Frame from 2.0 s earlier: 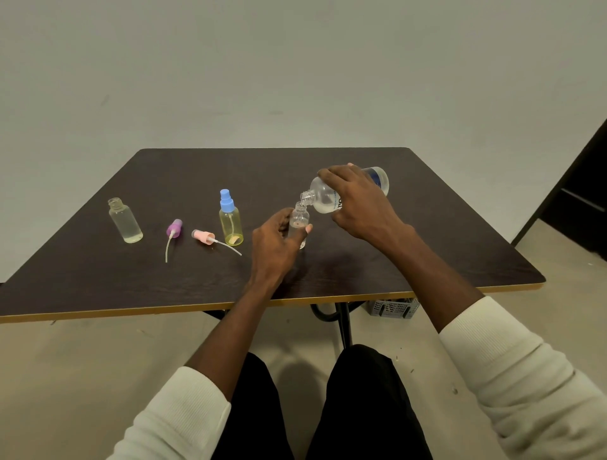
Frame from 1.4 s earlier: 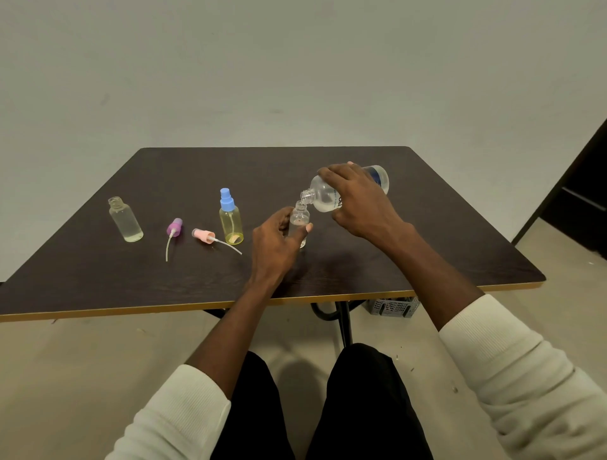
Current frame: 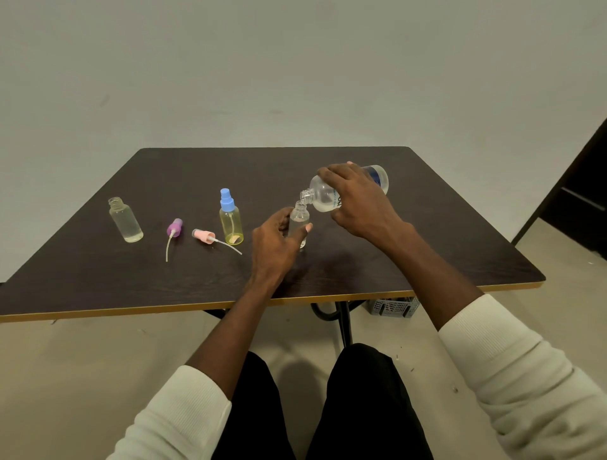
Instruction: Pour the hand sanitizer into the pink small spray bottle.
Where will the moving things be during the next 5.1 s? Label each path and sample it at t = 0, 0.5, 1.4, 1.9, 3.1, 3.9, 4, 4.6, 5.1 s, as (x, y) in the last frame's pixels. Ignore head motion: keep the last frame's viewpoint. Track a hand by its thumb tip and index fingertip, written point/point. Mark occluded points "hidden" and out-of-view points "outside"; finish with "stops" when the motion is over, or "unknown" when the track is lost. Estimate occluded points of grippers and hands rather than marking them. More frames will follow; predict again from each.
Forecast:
large clear sanitizer bottle with blue label: (345, 189) (345, 188) (344, 188) (344, 190) (343, 191) (333, 197) (334, 200) (338, 205) (338, 205)
right hand: (334, 207)/(322, 171) (334, 207)/(322, 171) (333, 208)/(321, 171) (333, 209)/(321, 172) (332, 210)/(322, 173) (316, 196)/(334, 174) (318, 199)/(335, 177) (321, 203)/(343, 179) (340, 201)/(354, 177)

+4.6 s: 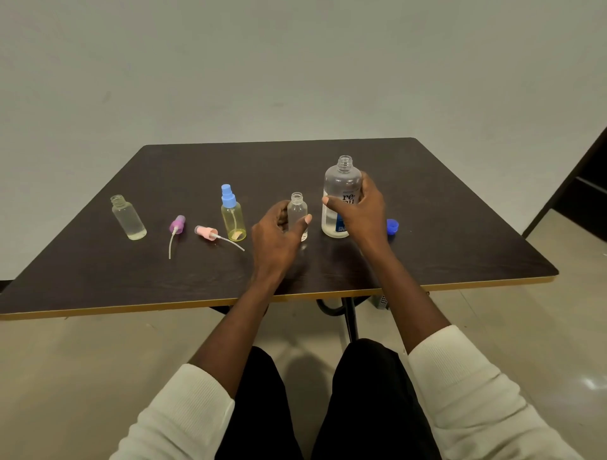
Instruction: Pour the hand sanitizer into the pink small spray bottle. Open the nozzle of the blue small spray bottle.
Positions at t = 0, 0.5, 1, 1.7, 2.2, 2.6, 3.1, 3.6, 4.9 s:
small clear pinkish bottle: (297, 217) (296, 215) (258, 176) (195, 182) (199, 198) stops
small yellowish bottle: (233, 221) (233, 221) (233, 221) (233, 221) (233, 221) (233, 221) (225, 228) (254, 213) (285, 219)
blue spray nozzle with tube: (228, 196) (228, 196) (228, 196) (228, 196) (228, 196) (228, 196) (219, 203) (253, 187) (284, 191)
light pink spray nozzle with tube: (207, 232) (207, 232) (207, 232) (207, 232) (207, 232) (207, 232) (207, 225) (223, 216) (216, 211)
left hand: (307, 217)/(296, 199) (308, 214)/(296, 200) (269, 173)/(255, 163) (203, 178)/(188, 174) (206, 194)/(190, 190) (199, 190)/(177, 182) (208, 221)/(203, 226) (223, 211)/(218, 222) (287, 198)/(287, 183)
right hand: (324, 197)/(346, 172) (343, 195)/(357, 170) (301, 191)/(294, 180) (264, 204)/(259, 194) (267, 208)/(262, 200) (266, 207)/(261, 198) (217, 227)/(224, 206) (245, 214)/(254, 205) (280, 219)/(279, 212)

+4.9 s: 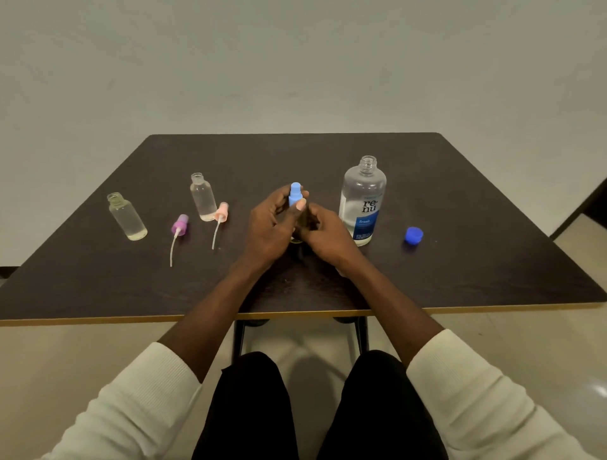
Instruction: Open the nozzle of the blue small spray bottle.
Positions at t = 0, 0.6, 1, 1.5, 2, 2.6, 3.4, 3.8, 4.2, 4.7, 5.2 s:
small yellowish bottle: (297, 224) (297, 224) (295, 224) (296, 225) (296, 224) (296, 224) (298, 222) (298, 221) (298, 220) (298, 220) (303, 208)
blue spray nozzle with tube: (296, 194) (296, 195) (296, 195) (295, 196) (295, 195) (295, 194) (268, 148) (278, 201) (279, 208) stops
left hand: (300, 202)/(300, 184) (303, 201)/(296, 189) (299, 200)/(293, 185) (298, 203)/(293, 187) (301, 202)/(292, 187) (298, 203)/(291, 189) (274, 146)/(274, 157) (286, 194)/(273, 197) (289, 197)/(270, 205) (282, 186)/(268, 200) (287, 188)/(284, 199)
right hand: (291, 224)/(290, 215) (289, 231)/(297, 218) (283, 234)/(298, 218) (284, 233)/(299, 220) (282, 234)/(298, 219) (284, 233)/(299, 222) (285, 232)/(299, 219) (285, 231)/(300, 219) (284, 231)/(299, 217) (285, 230)/(300, 218) (291, 220)/(309, 202)

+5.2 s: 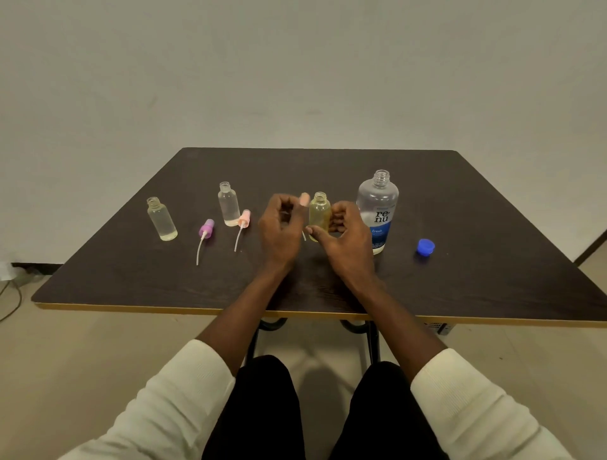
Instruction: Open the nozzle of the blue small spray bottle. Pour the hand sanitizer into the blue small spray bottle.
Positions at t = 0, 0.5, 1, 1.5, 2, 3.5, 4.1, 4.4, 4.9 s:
large clear sanitizer bottle with blue label: (376, 214) (376, 214) (376, 214) (373, 213) (370, 205) (377, 198) stops
small yellowish bottle: (320, 216) (316, 214) (325, 223) (324, 223) (325, 225) stops
left hand: (306, 197)/(303, 207) (325, 218)/(313, 203) (337, 224)/(326, 204) (334, 224)/(322, 207) (335, 226)/(324, 210) stops
right hand: (308, 227)/(325, 211) (325, 233)/(328, 218) (356, 216)/(396, 195) (353, 210)/(379, 185) (356, 223)/(362, 189) (361, 220)/(355, 181) stops

